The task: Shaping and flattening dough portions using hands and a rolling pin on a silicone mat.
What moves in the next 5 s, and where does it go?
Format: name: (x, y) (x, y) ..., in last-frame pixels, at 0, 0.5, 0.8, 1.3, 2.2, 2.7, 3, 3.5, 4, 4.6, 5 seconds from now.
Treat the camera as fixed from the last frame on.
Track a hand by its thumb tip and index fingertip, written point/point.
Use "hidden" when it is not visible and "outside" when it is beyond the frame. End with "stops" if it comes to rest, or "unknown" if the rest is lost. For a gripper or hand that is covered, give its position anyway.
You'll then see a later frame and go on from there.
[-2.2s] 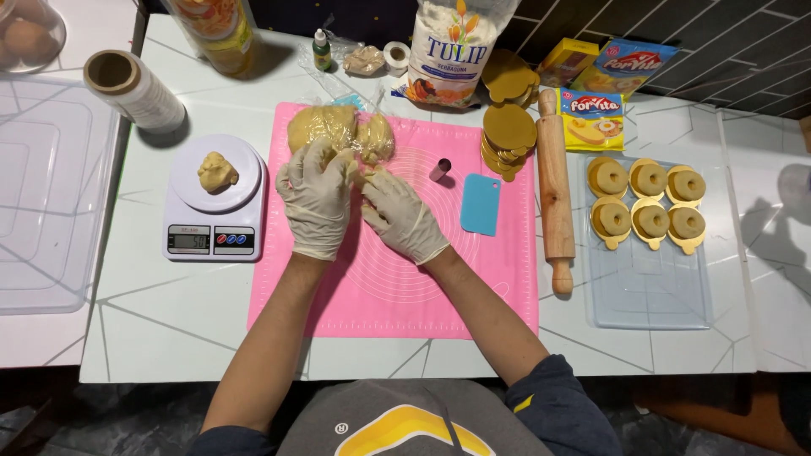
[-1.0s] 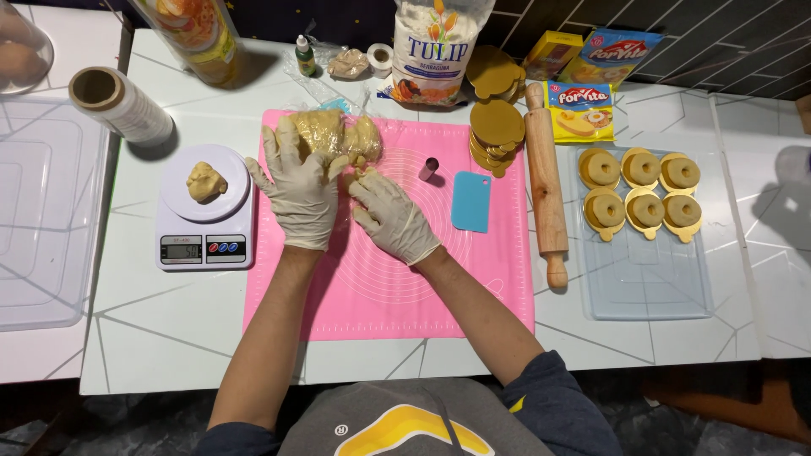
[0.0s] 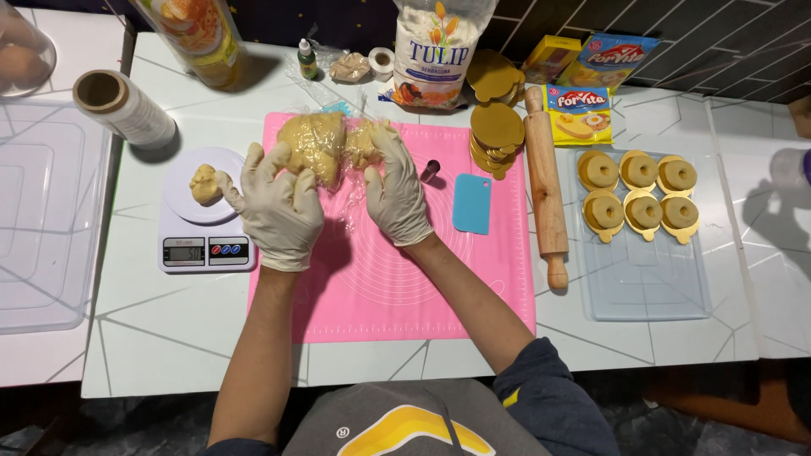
small yellow dough portion: (205, 185) (205, 185) (205, 185) (212, 179) (400, 224) (405, 223) (397, 226) (406, 223) stops
blue plastic dough scraper: (473, 204) (473, 204) (473, 204) (473, 204) (473, 204) (473, 204) (473, 204) (473, 204) (473, 204) (478, 188) (489, 146)
small metal cylinder cutter: (430, 170) (430, 170) (430, 170) (430, 170) (430, 170) (430, 170) (430, 170) (433, 168) (441, 138) stops
left hand: (308, 168)/(308, 187) (314, 174)/(314, 142) (329, 188)/(317, 186) (246, 173)/(192, 159) (347, 214)/(358, 183) (405, 238)/(401, 216) (402, 247)/(386, 205) (416, 238)/(404, 221) (411, 228)/(404, 216) (411, 225)/(407, 208) (407, 225)/(404, 208)
right hand: (372, 167)/(371, 132) (333, 223)/(333, 207) (344, 186)/(348, 146) (380, 198)/(374, 172) (403, 242)/(412, 207) (418, 229)/(408, 199) (407, 244)/(393, 206) (423, 173)/(445, 137) (437, 151)/(457, 121) (467, 182)/(486, 178) (485, 143)/(501, 119)

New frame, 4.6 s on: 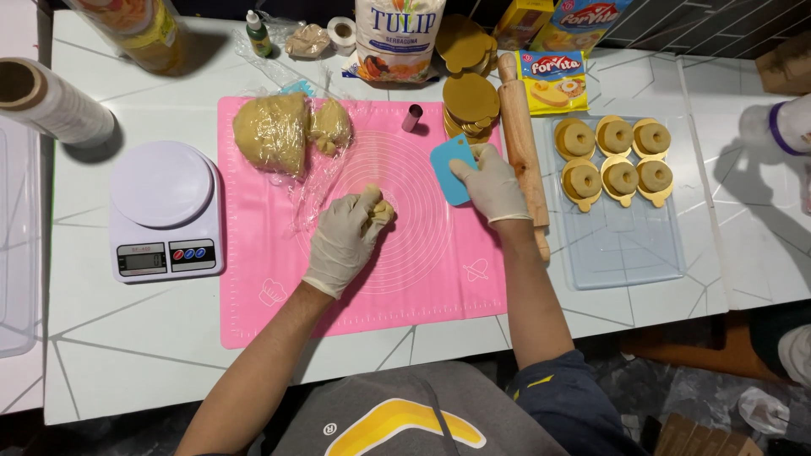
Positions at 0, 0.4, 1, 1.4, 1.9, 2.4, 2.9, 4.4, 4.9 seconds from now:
wooden rolling pin: (521, 146) (521, 146) (526, 147) (476, 129) (385, 199) (385, 221) (381, 219) (379, 238) (379, 235)
blue plastic dough scraper: (454, 170) (462, 124) (461, 137) stops
left hand: (387, 212)/(381, 195) (382, 212)/(378, 194) (394, 218)/(385, 208) (385, 207)/(384, 166) (361, 181)/(359, 135) (361, 226)/(355, 185) (359, 211)/(354, 167) (373, 212)/(377, 195) (359, 258)/(345, 209)
right hand: (442, 162)/(462, 156) (458, 119)/(473, 93) (501, 158)/(540, 150) (465, 183)/(496, 139) (401, 223)/(388, 174) (401, 233)/(395, 193) (394, 219)/(396, 181) (390, 249)/(394, 202) (397, 252)/(397, 206)

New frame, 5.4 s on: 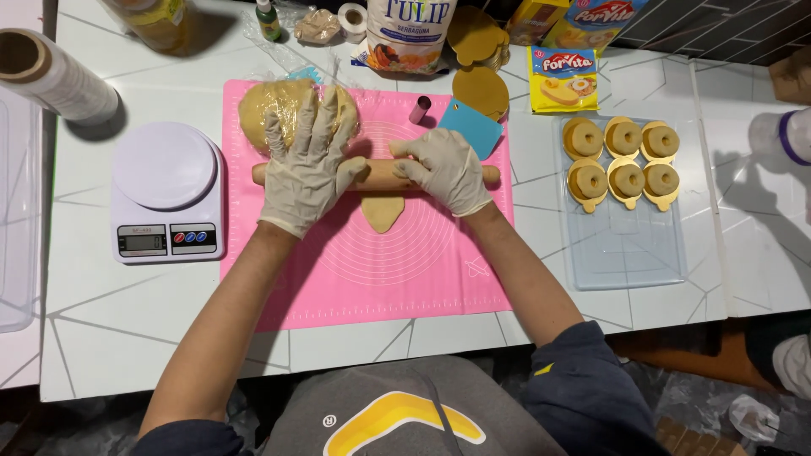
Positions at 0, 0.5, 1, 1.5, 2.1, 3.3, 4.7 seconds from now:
small yellow dough portion: (381, 208) (381, 208) (381, 208) (391, 213) (388, 205) (381, 184) (385, 201)
wooden rolling pin: (378, 175) (380, 189) (378, 184) (373, 179) (369, 163) (387, 209) (537, 110)
left hand: (364, 157)/(352, 106) (372, 196)/(355, 142) (378, 197)/(352, 133) (398, 227)/(391, 197) (393, 229)/(374, 201) (377, 237)/(367, 186) (376, 208)/(351, 166)
right hand: (396, 162)/(393, 150) (398, 182)/(405, 174) (399, 164)/(412, 173) (398, 153)/(405, 152) (403, 192)/(415, 143) (409, 222)/(410, 192) (509, 161)/(544, 148)

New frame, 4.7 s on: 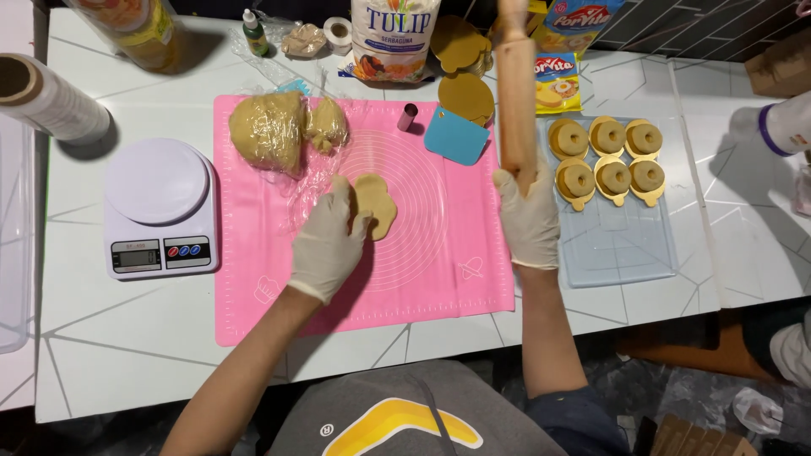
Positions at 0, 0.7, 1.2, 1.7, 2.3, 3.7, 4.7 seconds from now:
small yellow dough portion: (374, 206) (379, 212) (385, 215) (395, 219) (399, 209) (371, 197) (382, 217)
wooden rolling pin: (517, 111) (519, 147) (516, 156) stops
left hand: (366, 214)/(339, 173) (371, 190)/(368, 189) (392, 192)/(384, 179) (390, 208)/(386, 203) (381, 196)/(376, 197) (383, 220)/(411, 197) (410, 281)/(416, 213)
right hand: (493, 162)/(527, 148) (478, 157)/(505, 134) (387, 180)/(383, 189) (389, 180)/(390, 183) (413, 175)/(415, 185) (388, 219)/(386, 176) (384, 223)/(382, 197)

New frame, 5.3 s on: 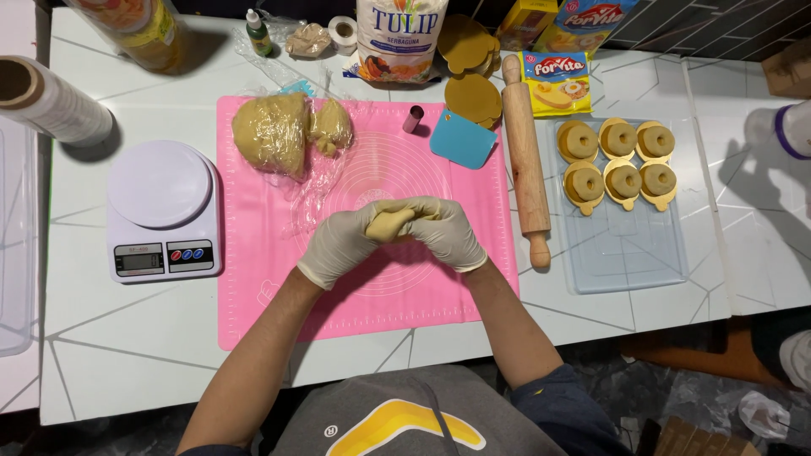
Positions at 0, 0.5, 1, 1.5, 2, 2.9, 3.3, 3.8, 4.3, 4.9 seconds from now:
small yellow dough portion: (389, 224) (385, 219) (361, 207) (357, 193) (378, 214) (384, 200) (397, 201) (408, 209) (400, 209) (372, 204)
left hand: (405, 233)/(393, 171) (424, 238)/(400, 178) (385, 204)/(359, 171) (367, 208)/(361, 173) (367, 202)/(369, 174) (387, 214)/(377, 169) (390, 224)/(386, 167) (396, 225)/(395, 167) (408, 220)/(399, 178) (391, 210)/(381, 179)
right hand: (391, 227)/(392, 200) (389, 218)/(394, 196) (368, 241)/(360, 233) (372, 224)/(381, 182) (354, 237)/(362, 213) (374, 222)/(376, 204) (376, 220)/(381, 205) (404, 211)/(391, 217) (383, 232)/(388, 212) (377, 223)/(366, 213)

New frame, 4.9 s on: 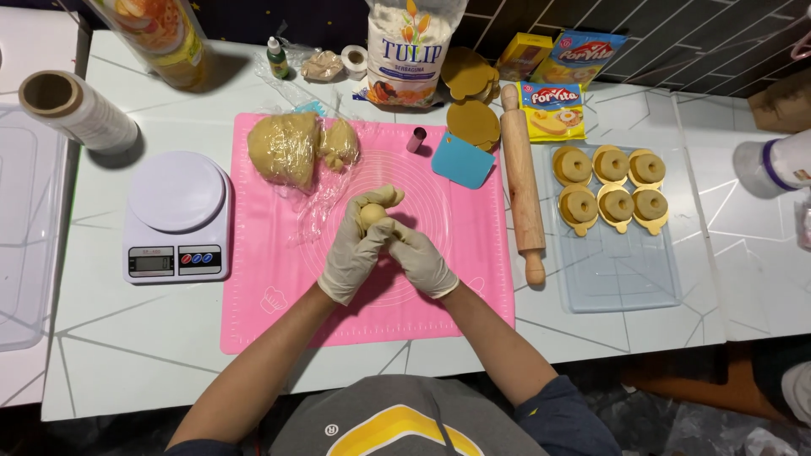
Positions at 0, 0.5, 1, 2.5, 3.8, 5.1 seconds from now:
small yellow dough portion: (373, 217) (390, 227) (381, 221) (395, 239) hidden (371, 225)
left hand: (390, 222)/(382, 194) (410, 233)/(394, 198) (393, 243)/(378, 174) (368, 208)/(388, 170) (395, 238)/(402, 169) (352, 211)/(366, 149)
right hand: (377, 235)/(367, 226) (395, 233)/(388, 219) (388, 218)/(387, 211) (414, 223)/(393, 196) (426, 216)/(413, 193) (372, 239)/(387, 179)

